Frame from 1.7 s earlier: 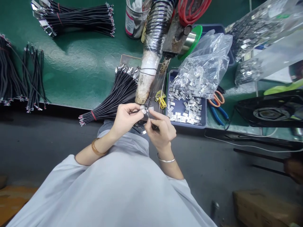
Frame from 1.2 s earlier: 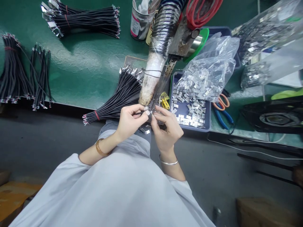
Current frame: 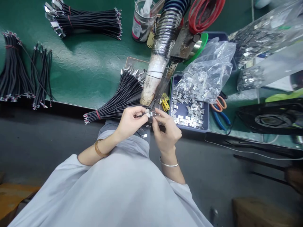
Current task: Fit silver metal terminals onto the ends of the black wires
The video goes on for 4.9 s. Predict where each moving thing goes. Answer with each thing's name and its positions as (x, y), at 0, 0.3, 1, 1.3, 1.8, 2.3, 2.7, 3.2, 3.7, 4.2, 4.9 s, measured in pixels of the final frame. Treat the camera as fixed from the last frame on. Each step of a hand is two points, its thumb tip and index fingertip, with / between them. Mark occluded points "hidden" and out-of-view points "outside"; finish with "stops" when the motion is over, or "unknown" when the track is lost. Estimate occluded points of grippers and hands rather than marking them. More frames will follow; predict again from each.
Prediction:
black wire: (139, 131) (140, 129) (138, 137) (136, 135) (135, 135) (136, 136) (141, 133) (140, 133) (143, 132) stops
silver metal terminal: (152, 113) (152, 113) (153, 122) (149, 119) (148, 121) (149, 120) (153, 117) (152, 115) (152, 111) stops
left hand: (150, 116)/(149, 118) (151, 115)/(150, 116) (153, 123)/(148, 129) (153, 120)/(147, 126) (152, 121)/(143, 127) (150, 119)/(142, 127) (148, 121)/(148, 124) (154, 117)/(148, 122) (151, 112)/(149, 118) stops

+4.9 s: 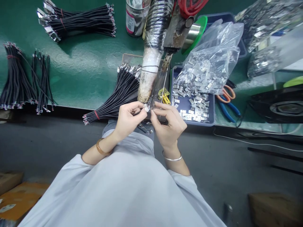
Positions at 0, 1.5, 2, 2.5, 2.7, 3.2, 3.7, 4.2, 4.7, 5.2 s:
black wire: (143, 128) (136, 137) hidden hidden hidden hidden hidden hidden hidden hidden
black wire: hidden hidden (140, 104) (143, 113) (143, 113) (142, 115) (143, 115) (139, 113) stops
silver metal terminal: (150, 108) (152, 126) hidden hidden hidden hidden hidden hidden hidden hidden
silver metal terminal: hidden hidden hidden (187, 109) (160, 113) (151, 112) (151, 113) (158, 110) (151, 113) (150, 109)
left hand: (149, 109)/(146, 115) (148, 128)/(148, 129) (141, 106)/(141, 109) (146, 116)/(151, 117) (149, 115)/(151, 116) (150, 116)/(152, 118) (149, 118)/(152, 121) (150, 116)/(147, 118) (152, 116)/(148, 118) (149, 112)/(149, 114)
right hand: (153, 111)/(151, 114) (196, 112)/(200, 110) (189, 101)/(190, 103) (188, 106)/(192, 113) (163, 113)/(162, 118) (152, 115)/(150, 116) (153, 117)/(150, 119) (163, 116)/(157, 116) (155, 118)/(152, 119) (153, 114)/(151, 118)

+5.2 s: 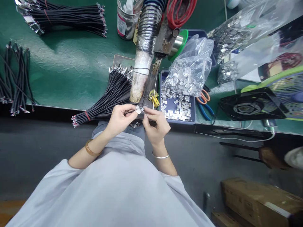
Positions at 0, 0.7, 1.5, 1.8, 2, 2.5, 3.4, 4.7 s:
black wire: (132, 112) (132, 111) (132, 111) (132, 112) (132, 113) (132, 119) (132, 112) (126, 140)
silver metal terminal: (142, 109) (145, 108) (143, 108) (144, 110) (144, 111) (145, 119) (142, 110) (135, 122)
left hand: (141, 112)/(141, 114) (139, 112)/(142, 112) (139, 112)/(143, 112) (139, 113)/(143, 113) (139, 115)/(144, 115) (141, 120)/(140, 124) (140, 111)/(135, 116) (135, 121)/(136, 125)
right hand: (145, 114)/(143, 118) (145, 115)/(143, 121) (144, 111)/(143, 114) (144, 112)/(143, 117) (145, 113)/(145, 118) (146, 112)/(147, 116) (144, 113)/(143, 115) (163, 114)/(165, 114)

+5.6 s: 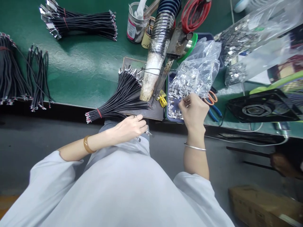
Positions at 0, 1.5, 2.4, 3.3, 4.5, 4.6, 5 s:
black wire: (139, 137) (135, 136) (140, 131) (143, 128) (143, 127) (144, 127) (143, 132)
left hand: (142, 127)/(141, 129) (152, 117)/(150, 123) (150, 116)/(147, 122) (153, 110)/(149, 114) (150, 108)/(152, 113) (150, 109)/(152, 112) (150, 112)/(152, 116)
right hand: (182, 101)/(183, 103) (154, 115)/(151, 117) (152, 115)/(151, 116) (153, 114)/(153, 118) (153, 110)/(152, 111) (153, 111)/(153, 113) (157, 110)/(157, 113)

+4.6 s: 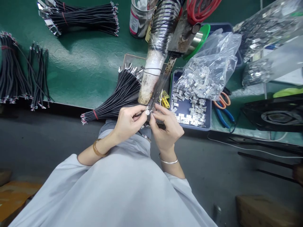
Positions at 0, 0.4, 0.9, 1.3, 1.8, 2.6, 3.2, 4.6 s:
black wire: (140, 131) (140, 136) (133, 139) (136, 137) (138, 133) (141, 134) (141, 135) (140, 132)
silver metal terminal: (152, 110) (153, 114) (152, 118) (150, 116) (150, 112) (151, 113) (150, 115) (152, 115)
left hand: (148, 112)/(151, 116) (148, 116)/(151, 119) (147, 122)/(149, 127) (147, 118)/(145, 125) (145, 114)/(145, 119) (146, 114)/(147, 118) (146, 115)/(148, 120) (147, 116)/(146, 121)
right hand: (152, 114)/(151, 117) (156, 114)/(155, 117) (158, 116)/(158, 118) (153, 121)/(151, 124) (153, 115)/(151, 119) (152, 116)/(151, 121) (153, 119)/(153, 123) (162, 119)/(162, 118)

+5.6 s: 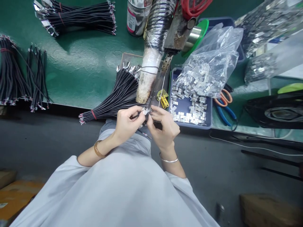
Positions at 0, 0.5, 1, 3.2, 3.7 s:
right hand: (149, 114)/(149, 120) (150, 111)/(148, 115) (150, 113)/(149, 117) (217, 82)/(204, 93) (190, 94)/(186, 97)

